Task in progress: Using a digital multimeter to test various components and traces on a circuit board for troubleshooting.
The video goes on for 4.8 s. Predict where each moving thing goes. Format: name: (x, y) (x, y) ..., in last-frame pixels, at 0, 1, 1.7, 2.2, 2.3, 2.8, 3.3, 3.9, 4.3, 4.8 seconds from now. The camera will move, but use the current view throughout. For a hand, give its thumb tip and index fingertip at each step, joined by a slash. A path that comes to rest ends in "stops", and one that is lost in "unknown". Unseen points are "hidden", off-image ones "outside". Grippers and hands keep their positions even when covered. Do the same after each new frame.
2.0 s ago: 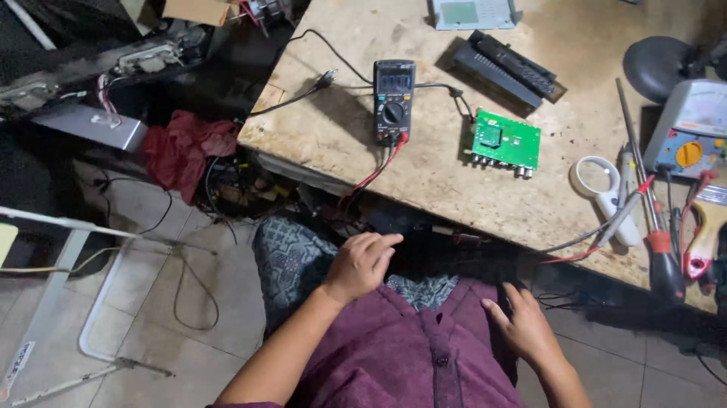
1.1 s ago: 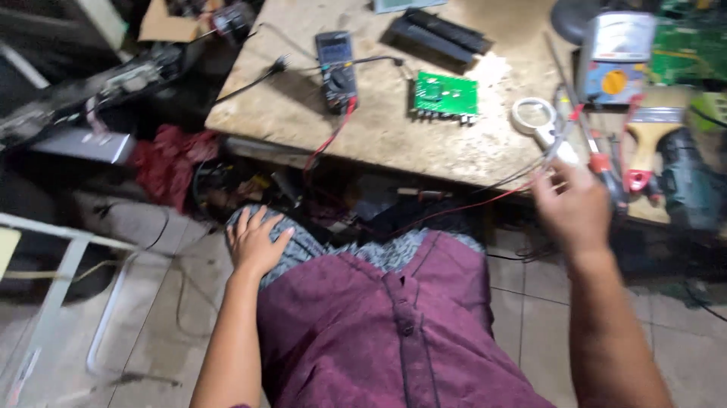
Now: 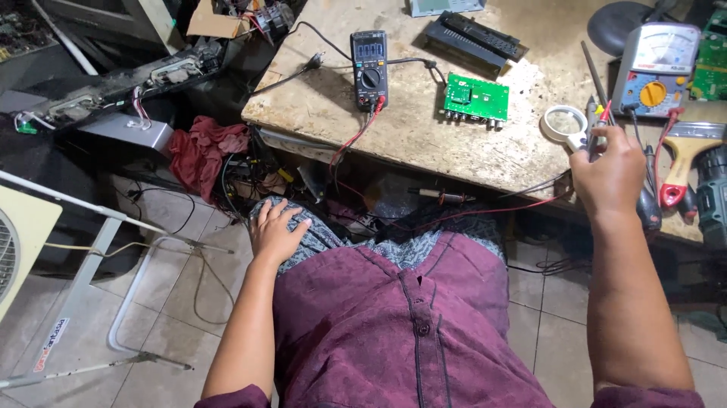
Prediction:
small green circuit board: (476, 100) (476, 100) (476, 100) (476, 100) (476, 100) (476, 100) (476, 100) (475, 97) (477, 101) (496, 117)
red-tipped multimeter probe: (598, 130) (670, 132) (661, 106) (602, 120) (602, 120) (608, 133) (639, 115) (603, 128) (604, 142) (604, 142)
black-tipped multimeter probe: (592, 125) (655, 129) (638, 107) (586, 114) (585, 114) (592, 123) (613, 109) (581, 113) stops
left hand: (308, 220)/(302, 211) (348, 220)/(344, 206) (407, 213)/(410, 198) unknown
right hand: (585, 151)/(593, 133) (625, 139)/(646, 112) (600, 124)/(627, 105) (572, 156)/(598, 130) (573, 157)/(599, 130) (581, 163)/(613, 137) (614, 134)/(648, 108) (594, 132)/(613, 112) (502, 124)/(515, 100) (522, 135)/(543, 111)

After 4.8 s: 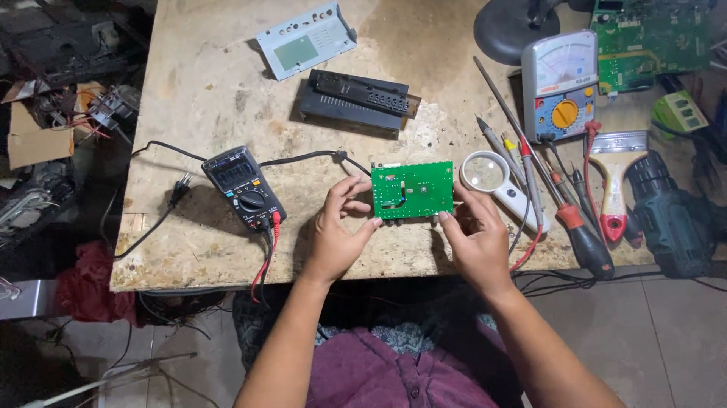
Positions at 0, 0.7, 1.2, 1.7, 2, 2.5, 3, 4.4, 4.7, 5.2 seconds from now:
small green circuit board: (412, 190) (412, 196) (411, 194) (411, 196) (406, 199) (390, 224) (388, 225) (385, 224) (392, 203) (398, 193)
left hand: (379, 223)/(360, 178) (382, 230)/(362, 182) (379, 227)/(361, 183) (379, 229)/(359, 185) (374, 247)/(353, 194) (362, 257)/(346, 235) (359, 255)/(344, 234) (353, 248)/(343, 236) (357, 210)/(345, 205) (360, 170)/(360, 173)
right hand: (447, 215)/(460, 182) (445, 215)/(458, 184) (444, 214)/(456, 185) (439, 225)/(459, 182) (437, 233)/(454, 193) (426, 237)/(429, 232) (415, 235)/(418, 225) (400, 258)/(403, 203) (432, 209)/(430, 202) (441, 163)/(443, 176)

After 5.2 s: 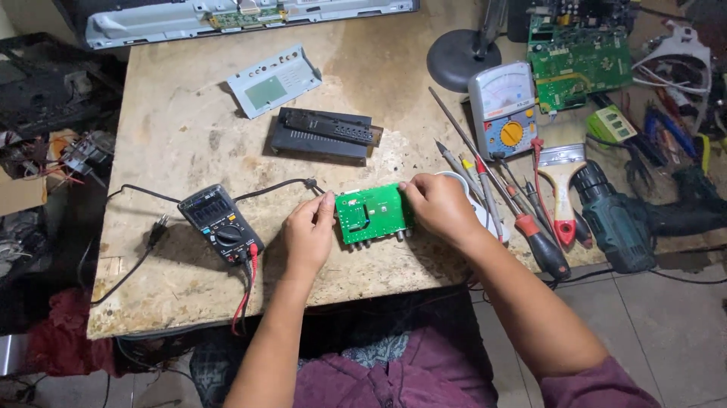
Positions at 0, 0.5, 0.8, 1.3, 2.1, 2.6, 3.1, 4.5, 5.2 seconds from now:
red-tipped multimeter probe: (488, 197) (485, 190) (482, 187) (492, 206) (424, 223) (432, 205) (439, 205) (422, 211) (423, 215)
black-tipped multimeter probe: (458, 168) (458, 168) (460, 170) (454, 172) (293, 235) (292, 226) (297, 229) (297, 227) (306, 229)
left hand: (332, 196)/(333, 198) (344, 228)/(329, 205) (348, 237)/(333, 209) (338, 235)/(323, 219) (314, 219)/(317, 203) (315, 219)/(325, 214) (319, 218)/(325, 209) (320, 217)/(324, 212) (330, 220)/(331, 215)
right hand: (406, 184)/(410, 196) (479, 192)/(487, 178) (481, 198)/(487, 171) (484, 220)/(495, 182) (408, 226)/(412, 199) (417, 199)/(418, 188) (421, 197)/(421, 190) (410, 205)/(410, 196) (413, 210)/(410, 205)

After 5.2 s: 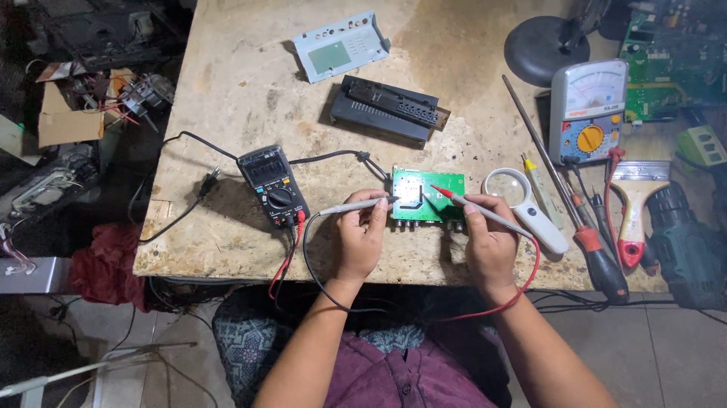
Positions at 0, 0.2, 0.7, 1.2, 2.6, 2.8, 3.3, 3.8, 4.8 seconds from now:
red-tipped multimeter probe: (483, 211) (484, 213) (482, 215) (487, 225) (460, 231) stops
black-tipped multimeter probe: (357, 205) (357, 206) (354, 207) (361, 209) (374, 213) stops
left hand: (384, 200)/(384, 195) (383, 201)/(385, 196) (383, 200)/(386, 198) (390, 204)/(388, 200) (395, 205)/(394, 205) stops
right hand: (471, 204)/(468, 199) (471, 205)/(468, 200) (467, 206)/(465, 198) (469, 222)/(471, 207) (436, 222)/(439, 215) stops

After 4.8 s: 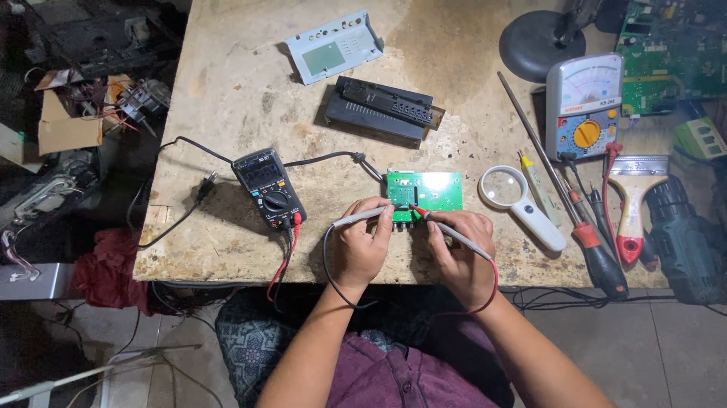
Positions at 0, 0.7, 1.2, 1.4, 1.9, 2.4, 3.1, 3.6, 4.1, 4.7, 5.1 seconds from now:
black-tipped multimeter probe: (368, 214) (369, 214) (368, 214) (368, 215) (369, 215) (364, 213) (366, 213) (366, 214) (353, 212) (357, 212) (366, 213)

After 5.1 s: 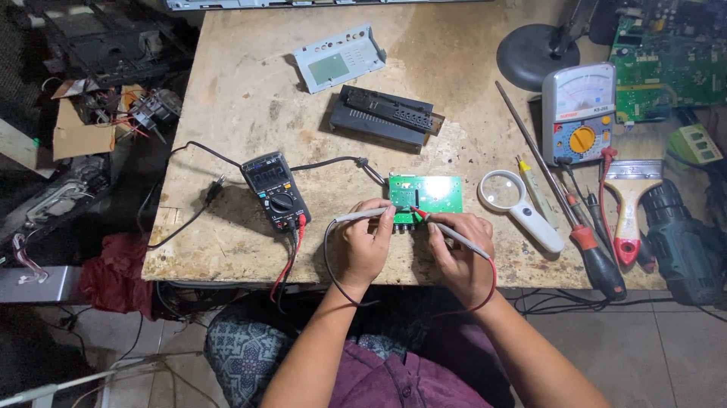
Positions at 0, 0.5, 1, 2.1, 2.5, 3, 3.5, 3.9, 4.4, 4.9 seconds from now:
red-tipped multimeter probe: (452, 233) (451, 234) (451, 234) (463, 225) (464, 225) (445, 258) (414, 253) (371, 225) (372, 219) (374, 219)
black-tipped multimeter probe: (369, 213) (370, 213) (371, 213) (372, 213) (372, 213) (421, 282) (435, 240) (485, 234) (470, 224) (466, 224)
left hand: (392, 208)/(389, 208) (393, 209)/(390, 208) (392, 208)/(391, 208) (390, 209)/(389, 209) (392, 209)/(390, 209) (418, 244)/(414, 242) (402, 224)/(401, 223) (394, 214)/(386, 210) stops
right hand: (429, 225)/(430, 218) (430, 225)/(430, 217) (430, 225)/(431, 217) (445, 218)/(445, 210) (445, 217)/(445, 210) (419, 251)/(415, 232) (443, 237)/(440, 217) (465, 218)/(464, 201) (451, 214)/(451, 206) (447, 216)/(445, 207)

